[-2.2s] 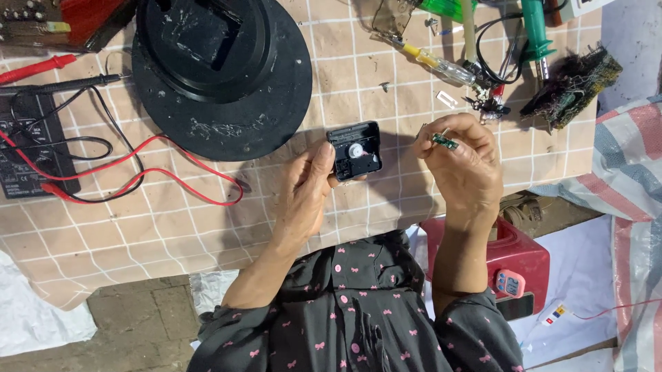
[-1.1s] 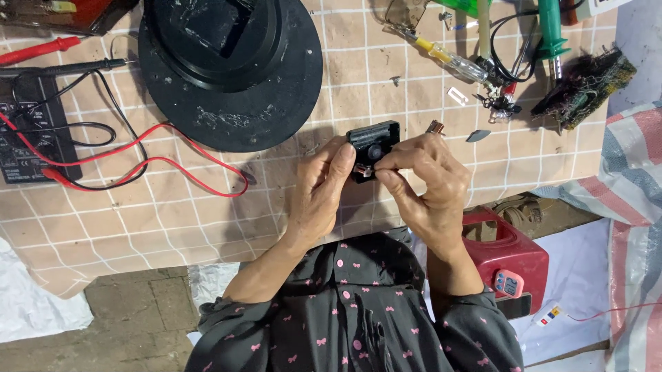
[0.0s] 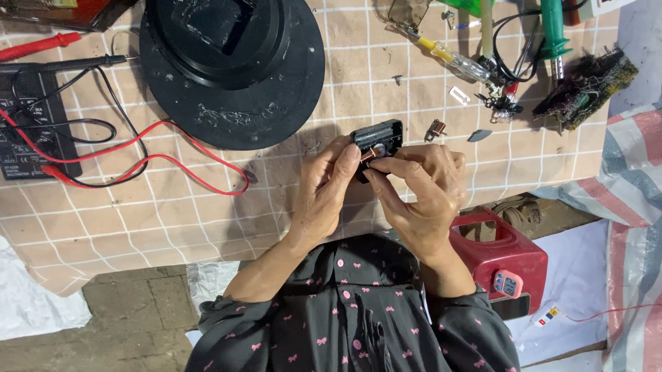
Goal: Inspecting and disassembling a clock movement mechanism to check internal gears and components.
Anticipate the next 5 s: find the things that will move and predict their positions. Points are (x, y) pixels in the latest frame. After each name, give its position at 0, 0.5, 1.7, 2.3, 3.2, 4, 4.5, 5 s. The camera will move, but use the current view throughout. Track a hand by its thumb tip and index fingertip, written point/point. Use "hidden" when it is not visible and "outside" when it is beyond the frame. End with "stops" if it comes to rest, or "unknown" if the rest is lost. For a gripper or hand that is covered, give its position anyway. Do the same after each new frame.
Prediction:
black clock movement housing: (378, 148) (376, 152) (382, 153) (380, 154) (381, 156) (385, 159) stops
copper coil with green circuit board: (369, 154) (371, 160) hidden (424, 175) (396, 207) (409, 187) (396, 183) (389, 182)
left hand: (350, 148)/(368, 145) (344, 153)/(363, 154) (372, 157)/(378, 148) (359, 153)/(363, 176) (362, 155)/(364, 180) (366, 162)/(371, 181) (369, 163)/(368, 185) (369, 154)/(376, 179)
right hand: (365, 165)/(371, 164) (380, 164)/(382, 165) (413, 166)/(413, 157) (436, 169)/(428, 175) (402, 209)/(401, 213) (414, 188)/(423, 191) (409, 184)/(411, 184) (405, 182)/(406, 182)

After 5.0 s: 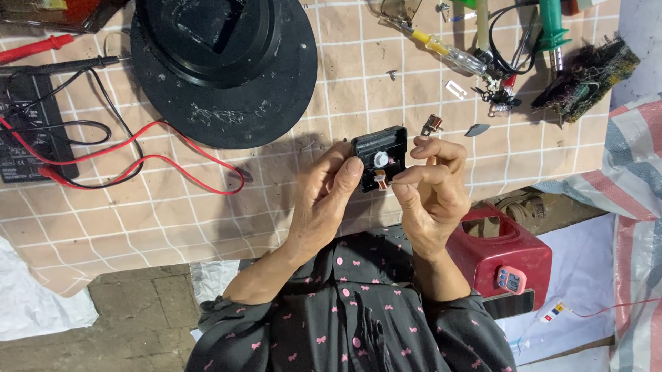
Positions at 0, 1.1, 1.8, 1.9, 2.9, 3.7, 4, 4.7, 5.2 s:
black clock movement housing: (380, 158) (376, 158) (376, 158) (375, 158) (378, 159) (376, 159) (376, 158) (372, 144) (371, 143)
copper coil with green circuit board: (382, 180) (411, 167) (392, 170) (383, 171) (371, 168) (394, 175) (411, 173) (433, 155) (416, 184)
left hand: (360, 152)/(368, 177) (353, 161)/(368, 163) (350, 162)/(364, 170) (349, 164)/(364, 167) (350, 154)/(358, 184) (341, 159)/(368, 158) (347, 158)/(366, 149) (344, 143)/(356, 166) (344, 144)/(353, 167)
right hand: (397, 179)/(399, 179) (405, 173)/(417, 158) (396, 164)/(393, 161) (392, 163)/(387, 162) (389, 181)/(394, 170) (398, 183)/(401, 181) (414, 185)/(419, 177) (445, 151)/(449, 149) (400, 180)/(411, 183)

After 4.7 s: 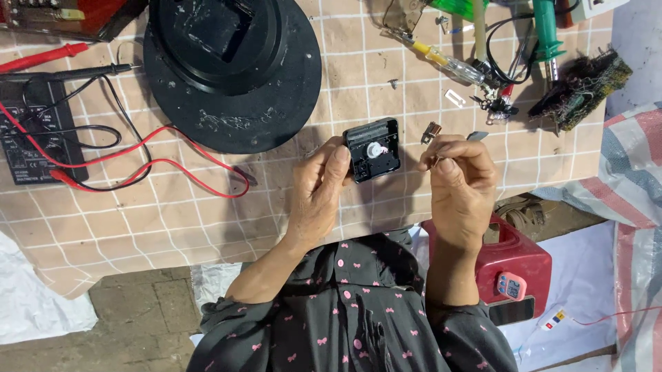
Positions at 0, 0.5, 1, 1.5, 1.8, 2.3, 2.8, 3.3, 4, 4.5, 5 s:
black clock movement housing: (372, 150) (372, 149) (366, 151) (367, 152) (368, 151) (364, 147) (368, 151) (373, 155) (383, 166) stops
copper coil with green circuit board: (431, 161) (416, 188) (400, 215) (397, 214) (422, 170) (459, 104) stops
copper coil with metal stator: (431, 132) (431, 132) (431, 132) (431, 132) (431, 132) (431, 132) (433, 131) (425, 157) (373, 177) (369, 174) (364, 170)
left hand: (345, 149)/(357, 171) (345, 150)/(354, 172) (344, 152)/(350, 174) (343, 151)/(350, 171) (346, 153)/(352, 172) (334, 151)/(347, 174) (347, 149)/(357, 173) (350, 157)/(362, 168) (354, 166)/(365, 187) (368, 173)/(374, 171) (360, 173)/(363, 166)
right hand: (443, 157)/(447, 155) (400, 185)/(410, 188) (384, 188)/(383, 193) (380, 188)/(378, 194) (401, 183)/(401, 196) (471, 109)/(476, 103) (444, 135)/(447, 135) (449, 151)/(442, 158) (394, 168)/(391, 178) (389, 170)/(385, 176) (406, 191)/(378, 187)

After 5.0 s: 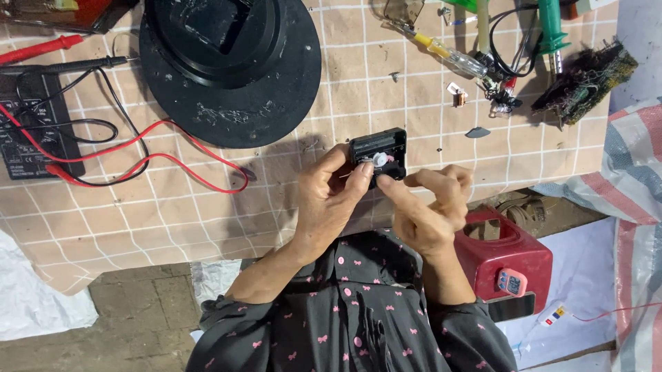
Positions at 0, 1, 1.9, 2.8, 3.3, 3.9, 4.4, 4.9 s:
black clock movement housing: (380, 157) (389, 165) (393, 167) (390, 165) (381, 155) (384, 157) (386, 157) (390, 158)
copper coil with metal stator: (365, 163) (374, 174) (379, 178) (376, 174) (368, 161) (369, 163) (375, 164) (377, 166)
left hand: (361, 167)/(364, 160) (371, 183)/(377, 178) (381, 194)/(386, 173) (376, 186)/(380, 170) (372, 176)/(374, 158) (374, 174)/(375, 161) (380, 175)/(383, 151) (375, 171)/(381, 153)
right hand: (408, 184)/(379, 180) (409, 188)/(380, 181) (412, 190)/(385, 184) (403, 189)/(383, 178) (407, 186)/(396, 177) (404, 185)/(385, 178) (401, 178)/(380, 167) (405, 180)/(381, 166)

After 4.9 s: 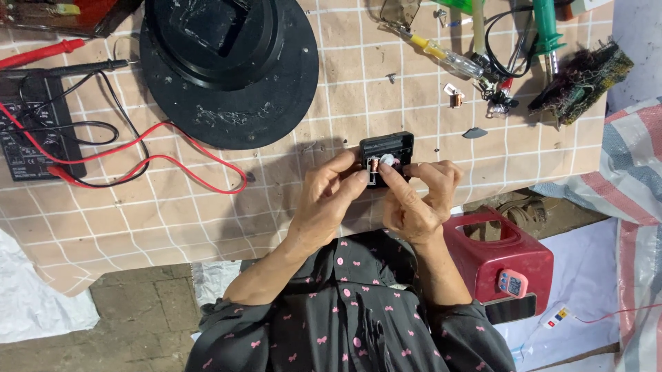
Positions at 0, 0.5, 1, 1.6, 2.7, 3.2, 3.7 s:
black clock movement housing: (387, 159) (388, 161) (388, 165) (383, 160) (367, 151) (372, 155) (375, 156)
copper coil with metal stator: (373, 166) (375, 167) (375, 173) (370, 167) (354, 157) (360, 162) (362, 164)
left hand: (372, 171)/(378, 154) (374, 178)/(377, 157) (372, 192)/(380, 167) (371, 182)/(378, 159) (357, 175)/(356, 155) (370, 177)/(368, 156) (370, 179)/(369, 153)

